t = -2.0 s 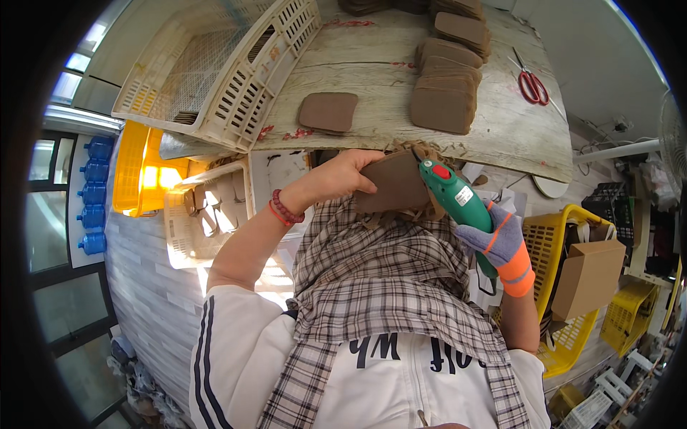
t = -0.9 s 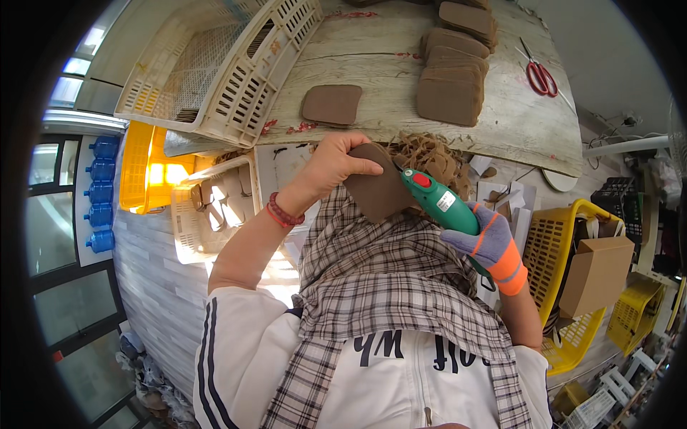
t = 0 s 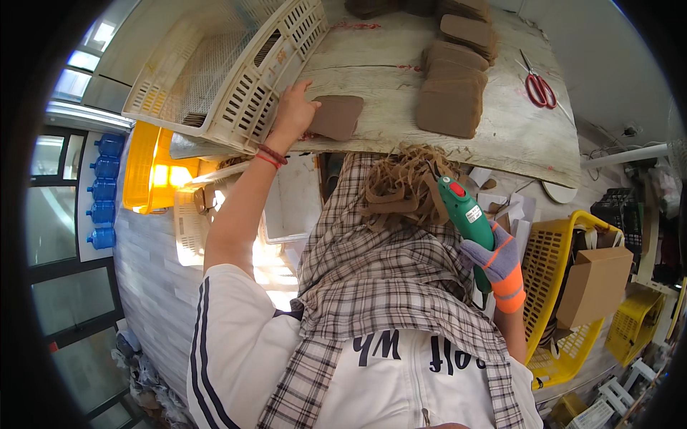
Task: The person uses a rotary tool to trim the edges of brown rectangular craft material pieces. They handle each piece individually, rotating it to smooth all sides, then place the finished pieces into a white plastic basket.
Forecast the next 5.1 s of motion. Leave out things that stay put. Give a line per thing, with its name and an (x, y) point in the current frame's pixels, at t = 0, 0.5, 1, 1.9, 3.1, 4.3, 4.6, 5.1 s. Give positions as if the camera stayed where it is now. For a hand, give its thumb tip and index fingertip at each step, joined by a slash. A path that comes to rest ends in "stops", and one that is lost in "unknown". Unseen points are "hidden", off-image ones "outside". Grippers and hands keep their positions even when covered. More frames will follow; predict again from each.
green electric cutter: (466, 212) (480, 218) (468, 190) (466, 175) (466, 201) (439, 214) (429, 210) (471, 216)
brown rectangular piece: (447, 113) (450, 112) (383, 94) (401, 115) (405, 183) (381, 204) (372, 217) (334, 116)
left hand: (318, 100)/(315, 84) (434, 122)/(438, 97) (385, 107)/(377, 92) (408, 136)/(402, 116) (390, 191)/(407, 171) (385, 193)/(388, 181) (380, 204)/(385, 192) (338, 99)/(336, 77)
right hand: (461, 243)/(468, 228) (473, 243)/(478, 232) (461, 216)/(469, 208) (456, 203)/(465, 191) (462, 233)/(470, 215) (438, 247)/(450, 226) (429, 243)/(440, 221) (466, 243)/(472, 229)

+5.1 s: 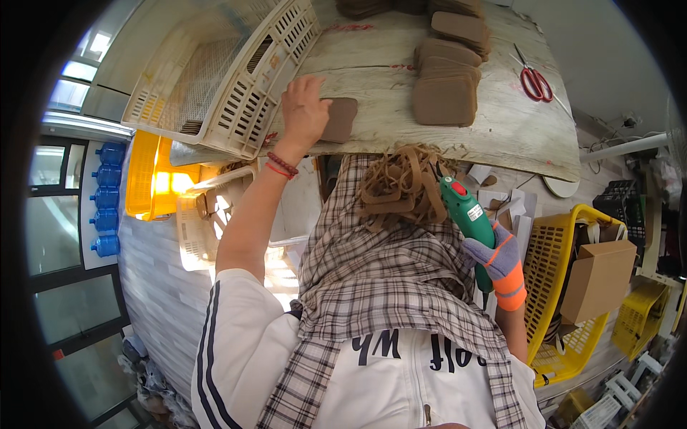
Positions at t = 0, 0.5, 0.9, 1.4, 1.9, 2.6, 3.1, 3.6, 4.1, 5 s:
green electric cutter: (468, 213) (477, 214) (475, 199) (449, 171) (459, 169) (478, 192) (462, 193) (447, 201) (435, 208) (463, 206)
brown rectangular piece: (443, 102) (449, 102) (394, 89) (359, 97) (389, 113) (398, 148) (397, 180) (363, 167) (369, 184) (326, 120)
left hand: (330, 102)/(327, 80) (431, 112)/(433, 87) (392, 98)/(385, 87) (369, 111)/(356, 94) (398, 132)/(389, 109) (385, 165)/(394, 138) (384, 188)/(400, 162) (352, 150)/(349, 140) (366, 170)/(368, 159) (334, 97)/(328, 73)
right hand: (463, 241)/(469, 226) (471, 239)/(477, 230) (468, 226)/(476, 215) (446, 200)/(452, 194) (453, 196)/(460, 190) (476, 221)/(482, 205) (458, 222)/(467, 206) (449, 230)/(456, 218) (435, 239)/(446, 218) (458, 234)/(468, 219)

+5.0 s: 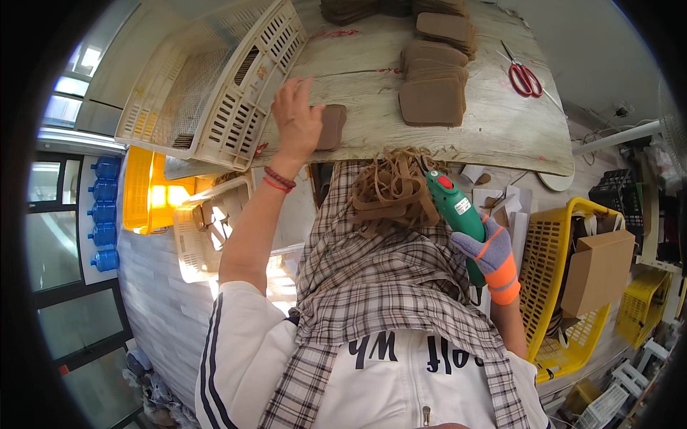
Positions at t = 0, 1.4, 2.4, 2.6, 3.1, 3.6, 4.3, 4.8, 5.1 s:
green electric cutter: (455, 208) (435, 169) (460, 188) (452, 198) (439, 197) (427, 208) (426, 208) (459, 205) (465, 207)
brown rectangular piece: (430, 102) (344, 108) (376, 152) (374, 165) (371, 190) (352, 181) (327, 165) (312, 128) (312, 128)
left hand: (321, 105)/(314, 82) (356, 122)/(346, 108) (365, 170)/(371, 144) (361, 181)/(372, 153) (359, 195)/(372, 174) (345, 167)/(343, 156) (313, 152)/(314, 138) (397, 107)/(398, 80) (410, 114)/(407, 87)
right hand: (451, 236)/(460, 221) (431, 200)/(441, 192) (458, 219)/(466, 203) (452, 229)/(462, 209) (440, 226)/(449, 209) (428, 239)/(438, 223) (427, 240)/(438, 218) (454, 231)/(462, 218) (460, 231)/(467, 222)

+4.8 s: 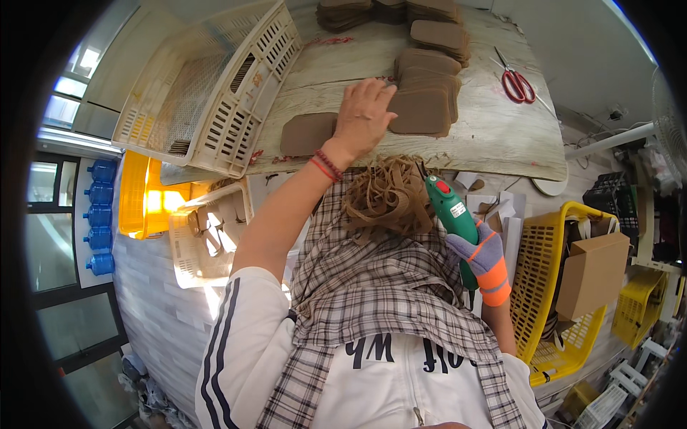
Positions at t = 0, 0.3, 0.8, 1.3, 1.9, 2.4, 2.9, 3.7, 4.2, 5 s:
green electric cutter: (452, 211) (458, 213) (459, 210) (446, 184) (434, 176) (450, 169) (454, 197) (431, 206) (422, 217) (434, 205)
brown rectangular piece: (420, 112) (422, 114) (418, 117) (354, 105) (358, 112) (389, 141) (374, 159) (356, 191) (344, 189) (308, 133)
left hand: (391, 115)/(393, 88) (404, 122)/(402, 95) (401, 124)/(394, 109) (355, 118)/(344, 110) (364, 127)/(354, 115) (391, 159)/(386, 141) (362, 173)/(367, 149) (344, 188)/(348, 173) (338, 176)/(338, 164) (294, 126)/(287, 106)
right hand: (447, 238)/(455, 225) (453, 238)/(460, 228) (452, 232)/(458, 225) (440, 210)/(449, 202) (430, 206)/(439, 199) (444, 197)/(451, 191) (453, 226)/(461, 214) (434, 236)/(443, 222) (424, 249)/(435, 229) (434, 236)/(442, 220)

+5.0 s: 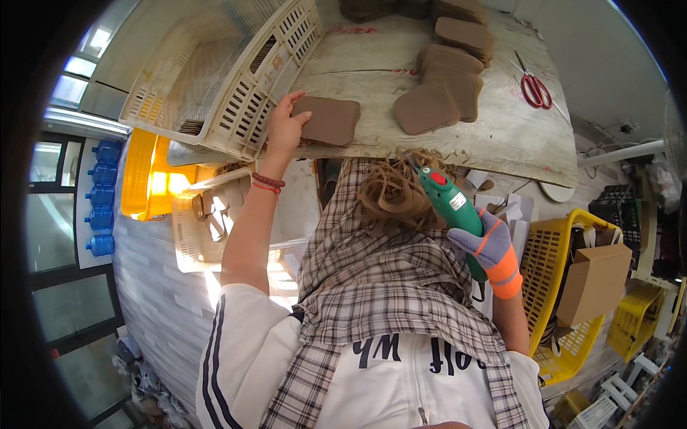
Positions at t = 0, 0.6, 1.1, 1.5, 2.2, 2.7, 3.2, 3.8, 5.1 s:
green electric cutter: (451, 202) (471, 205) (457, 178) (460, 173) (476, 188) (455, 198) (444, 204) (426, 208) (472, 209)
brown rectangular piece: (425, 108) (425, 108) (375, 98) (388, 111) (393, 147) (392, 178) (360, 168) (372, 202) (326, 121)
left hand: (312, 112)/(306, 91) (407, 117)/(398, 103) (383, 114)/(373, 99) (398, 129)/(390, 112) (385, 164)/(389, 141) (377, 190)/(391, 165) (352, 157)/(350, 145) (370, 192)/(374, 180) (429, 111)/(429, 87)
right hand: (450, 232)/(457, 216) (465, 229)/(472, 221) (450, 207)/(458, 199) (453, 204)/(460, 196) (471, 220)/(478, 204) (453, 229)/(463, 213) (446, 234)/(455, 218) (427, 241)/(439, 220) (466, 233)/(473, 224)

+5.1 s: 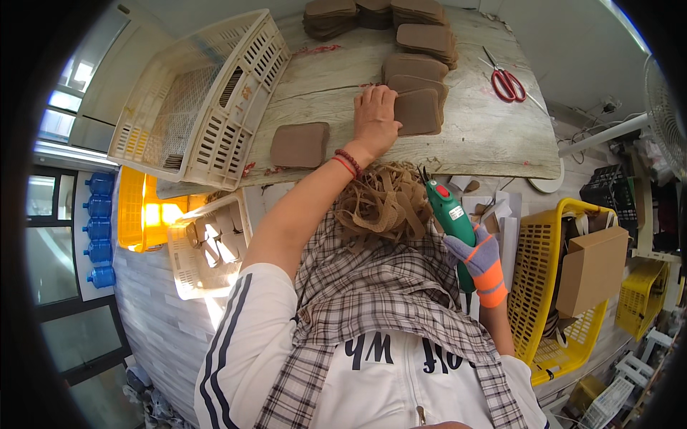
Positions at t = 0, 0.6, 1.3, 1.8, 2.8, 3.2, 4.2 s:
green electric cutter: (451, 214) (427, 184) (425, 177) (444, 181) (419, 212) (414, 219) (408, 216)
brown rectangular piece: (414, 112) (320, 117) (348, 136) (362, 159) (338, 204) (322, 199) (298, 180)
left hand: (399, 121)/(396, 97) (336, 128)/(328, 117) (361, 148)/(358, 134) (366, 175)/(366, 157) (333, 198)/(335, 186) (323, 184)/(322, 173) (297, 168)/(300, 138)
right hand: (446, 239)/(454, 229) (422, 215)/(433, 206) (421, 207)/(430, 196) (441, 213)/(448, 202) (424, 243)/(434, 226) (421, 251)/(430, 232) (410, 248)/(419, 229)

